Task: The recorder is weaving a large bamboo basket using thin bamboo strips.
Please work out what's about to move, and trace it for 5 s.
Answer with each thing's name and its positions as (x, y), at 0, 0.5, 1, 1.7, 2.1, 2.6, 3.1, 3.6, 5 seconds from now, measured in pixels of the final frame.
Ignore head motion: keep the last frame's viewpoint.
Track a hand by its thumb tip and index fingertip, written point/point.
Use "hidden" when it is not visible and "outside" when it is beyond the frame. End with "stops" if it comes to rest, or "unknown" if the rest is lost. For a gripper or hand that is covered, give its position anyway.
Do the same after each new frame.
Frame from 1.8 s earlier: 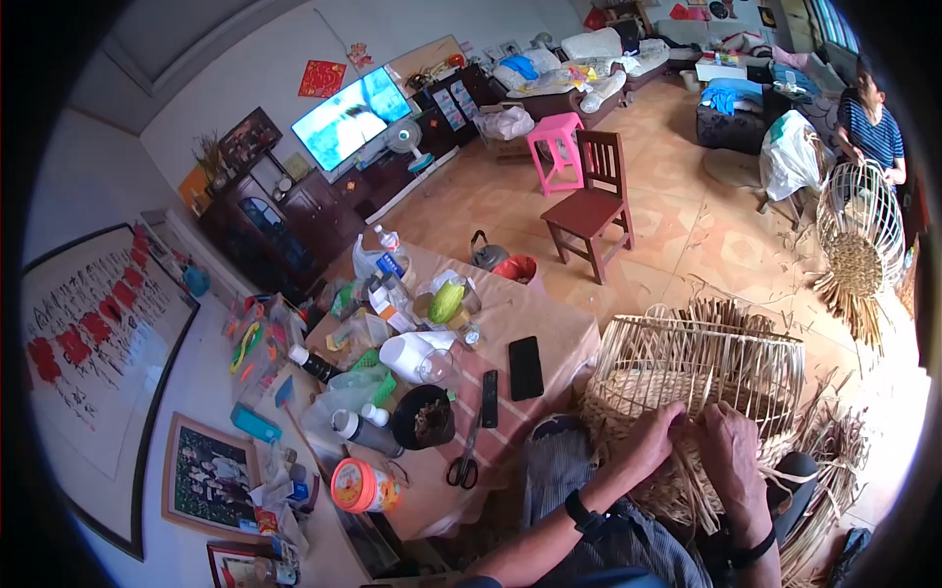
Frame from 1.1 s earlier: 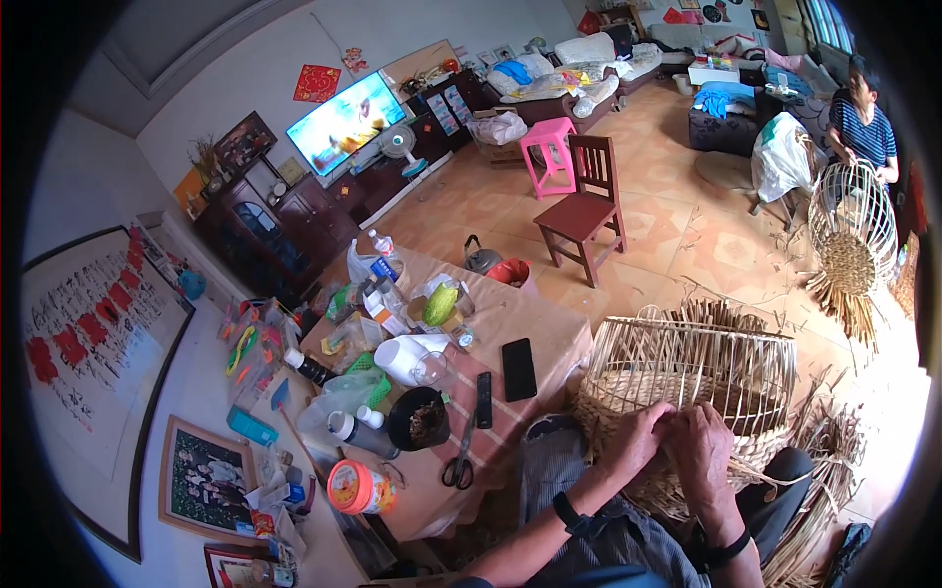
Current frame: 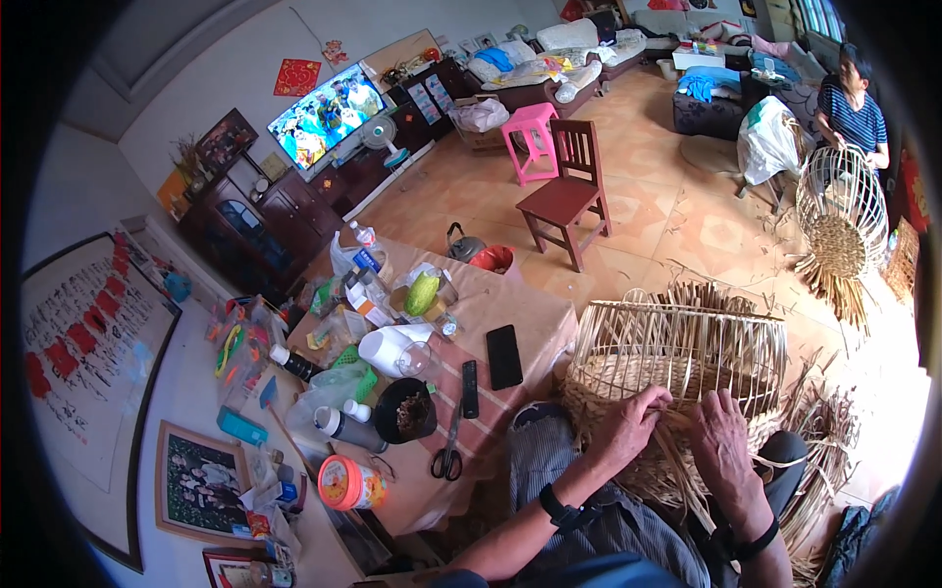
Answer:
bunch of thin weaving strips: (677, 453) (683, 458) (691, 448) (681, 448) (701, 412) (698, 381) (676, 387) (690, 357) (701, 412)
left hand: (660, 412)/(666, 396) (670, 414)/(679, 400) (648, 414)/(665, 405) (635, 428)/(656, 417) (656, 423)/(651, 410) (660, 415)/(660, 410) (666, 410)/(668, 400) (672, 404)/(661, 413) (676, 407)/(665, 413)
right hand: (697, 429)/(700, 418) (715, 431)/(715, 417) (739, 466)/(752, 461) (666, 478)/(659, 489) (793, 383)/(763, 380) (696, 375)/(694, 375) (680, 364)/(684, 370) (697, 368)/(693, 357) (723, 374)/(722, 384)

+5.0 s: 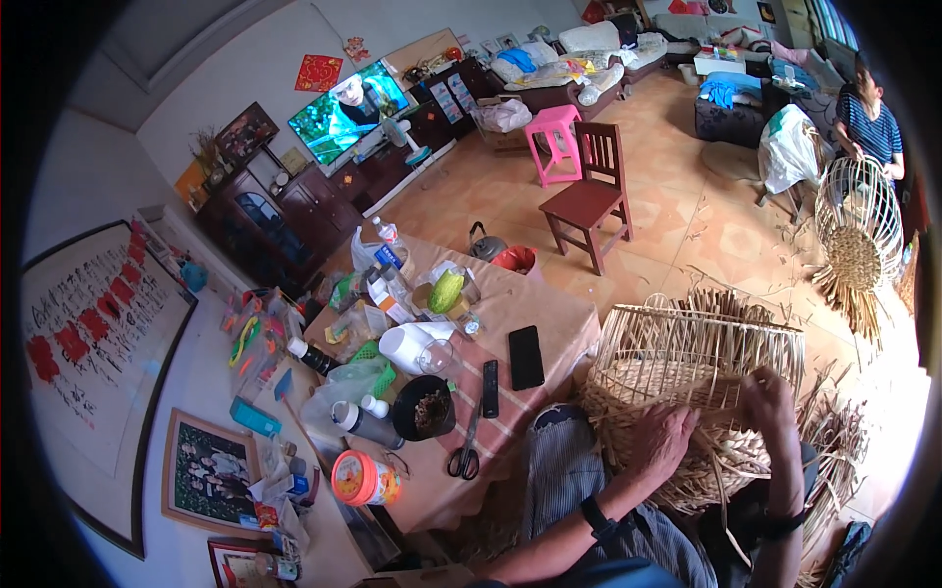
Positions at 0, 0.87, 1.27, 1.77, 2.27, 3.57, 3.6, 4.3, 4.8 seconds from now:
bunch of thin weaving strips: (721, 417) (705, 438) (721, 451) (719, 456) (708, 450) (741, 390) (740, 386) (718, 361) (730, 343)
left hand: (696, 412)/(685, 417) (698, 413)/(698, 405) (687, 419)/(695, 402) (673, 422)/(694, 409) (679, 413)/(695, 413) (691, 421)/(687, 426) (692, 421)/(687, 425) (703, 412)/(692, 415) (700, 411)/(691, 416)
right hand: (744, 380)/(742, 390) (734, 457)/(722, 478) (809, 465)/(795, 468) (742, 507)/(743, 509) (699, 482)/(704, 484) (755, 365)/(749, 382) (757, 360)/(752, 379) (722, 350)/(729, 359) (722, 353)/(722, 352)

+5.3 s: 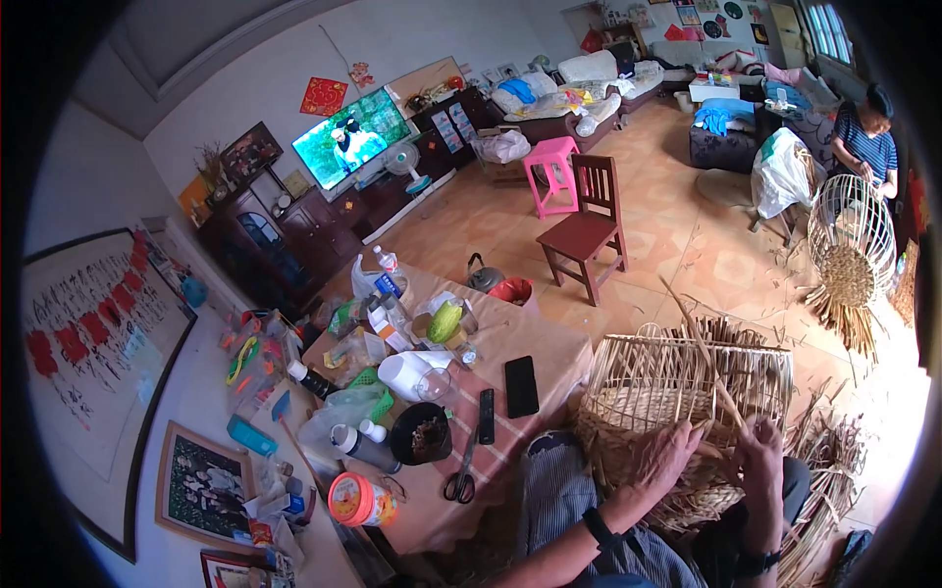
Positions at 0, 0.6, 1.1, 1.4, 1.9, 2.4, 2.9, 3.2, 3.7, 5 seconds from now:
large woven bamboo basket: (684, 420) (685, 423) (683, 422) (706, 417) (698, 418) (677, 423) stops
bunch of thin weaving strips: (727, 404) (712, 462) (720, 470) (730, 472) (704, 474) (722, 457) (732, 448) (721, 461) (727, 449) (730, 440)
left hand: (696, 431)/(682, 437) (703, 451)/(692, 448) (684, 446)/(686, 446) (676, 450)/(698, 439) (682, 453)/(698, 440) (685, 460)/(690, 443) (699, 453)/(694, 441) (702, 449)/(699, 438) (694, 452)/(697, 442) (688, 463)/(696, 453)
right hand: (741, 431)/(746, 429) (698, 498)/(703, 510) (814, 487)/(804, 482) (756, 523)/(757, 522) (690, 513)/(699, 513) (723, 460)/(742, 439) (742, 473)/(750, 457) (705, 519)/(703, 526) (697, 457)/(705, 451) (713, 443)/(718, 439)

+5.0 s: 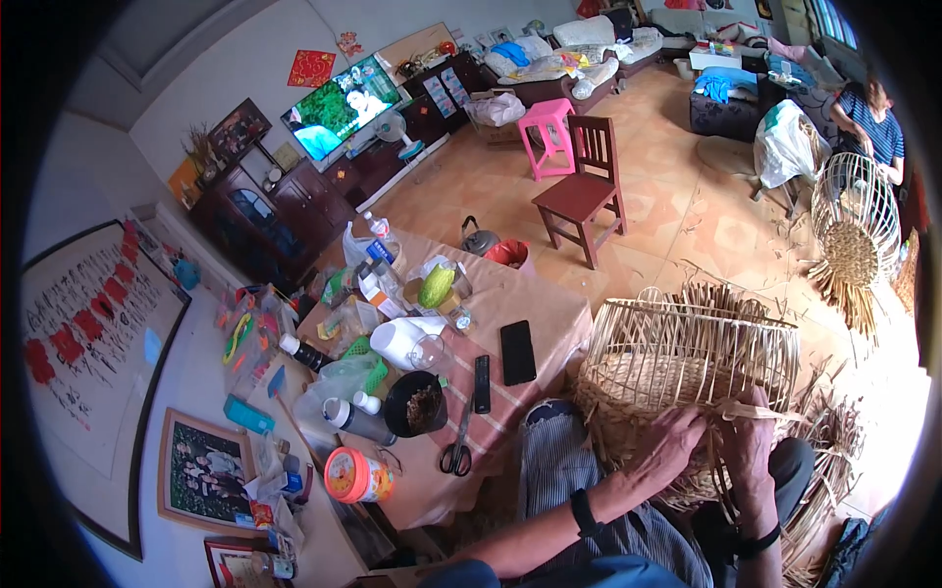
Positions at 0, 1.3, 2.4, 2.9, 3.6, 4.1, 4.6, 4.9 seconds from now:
bunch of thin weaving strips: (736, 413) (739, 436) (723, 450) (708, 458) (715, 448) (716, 464) (711, 447) (715, 456)
left hand: (692, 435)/(701, 425) (713, 417)/(714, 408) (711, 419)/(711, 412) (708, 421)/(708, 414) (713, 424)/(710, 417) (716, 412)/(716, 406) stops
right hand: (718, 415)/(723, 411) (717, 426)/(722, 428) (714, 426)/(732, 412) (722, 426)/(730, 419) (750, 423)/(760, 418) (724, 431)/(731, 421) (734, 422)/(738, 421) (736, 428)/(746, 428)

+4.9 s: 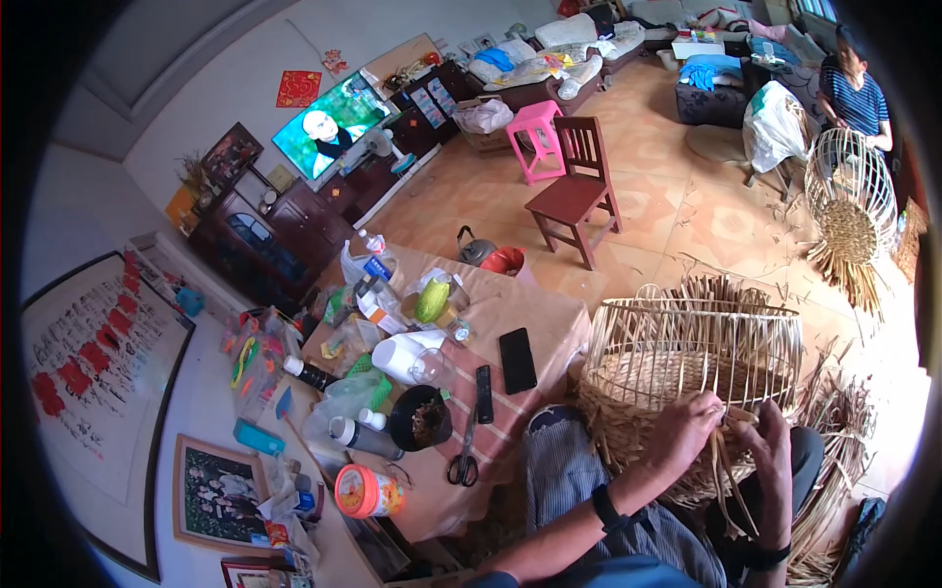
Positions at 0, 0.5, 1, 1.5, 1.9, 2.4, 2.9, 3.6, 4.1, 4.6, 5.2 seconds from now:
bunch of thin weaving strips: (721, 453) (728, 452) (721, 450) (727, 430) (737, 431) (733, 460) (737, 442) (725, 461) (737, 438) (732, 454) (730, 473)
left hand: (718, 413)/(716, 404) (729, 416)/(733, 399) (722, 413)/(727, 404) (711, 415)/(705, 388) (716, 414)/(713, 399) (717, 414)/(717, 407) (708, 408)/(706, 380) (711, 428)/(726, 400) (711, 425)/(716, 406) (710, 422)/(712, 413) (730, 408)/(716, 416)
right hand: (741, 423)/(751, 422) (726, 426)/(736, 415) (735, 419)/(742, 417) (780, 415)/(772, 420) (789, 413)/(783, 422) (815, 449)/(803, 443) (732, 421)/(731, 410) (731, 418)/(732, 415) (780, 394)/(777, 400) (753, 443)/(765, 436) (745, 428)/(755, 403)

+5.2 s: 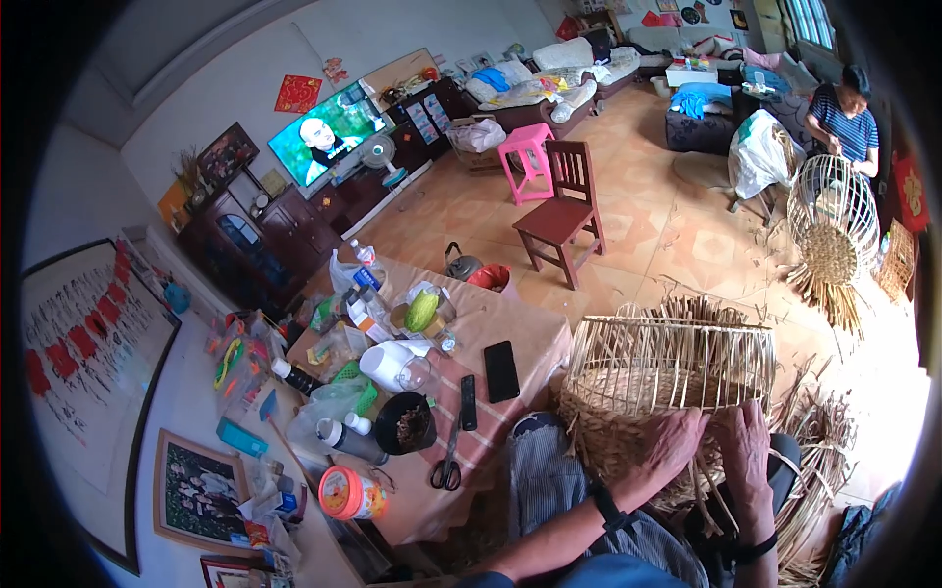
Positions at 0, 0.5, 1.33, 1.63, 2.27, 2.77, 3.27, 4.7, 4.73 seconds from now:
bunch of thin weaving strips: (706, 478) (681, 488) (654, 464) (666, 463) (672, 465) (708, 443) (691, 420) (677, 389) (678, 388)
left hand: (705, 416)/(691, 425) (675, 440)/(662, 447) (612, 452)/(617, 437) (609, 424)/(616, 414) (634, 443)/(656, 430) (659, 451)/(659, 438) (656, 445)/(661, 421) (673, 434)/(665, 428) (673, 434)/(665, 428)
right hand: (720, 435)/(729, 411) (699, 456)/(702, 449) (683, 475)/(685, 467) (694, 463)/(704, 449) (678, 500)/(671, 518) (779, 444)/(760, 452) (691, 410)/(691, 415) (685, 400)/(689, 382) (686, 402)/(691, 384)

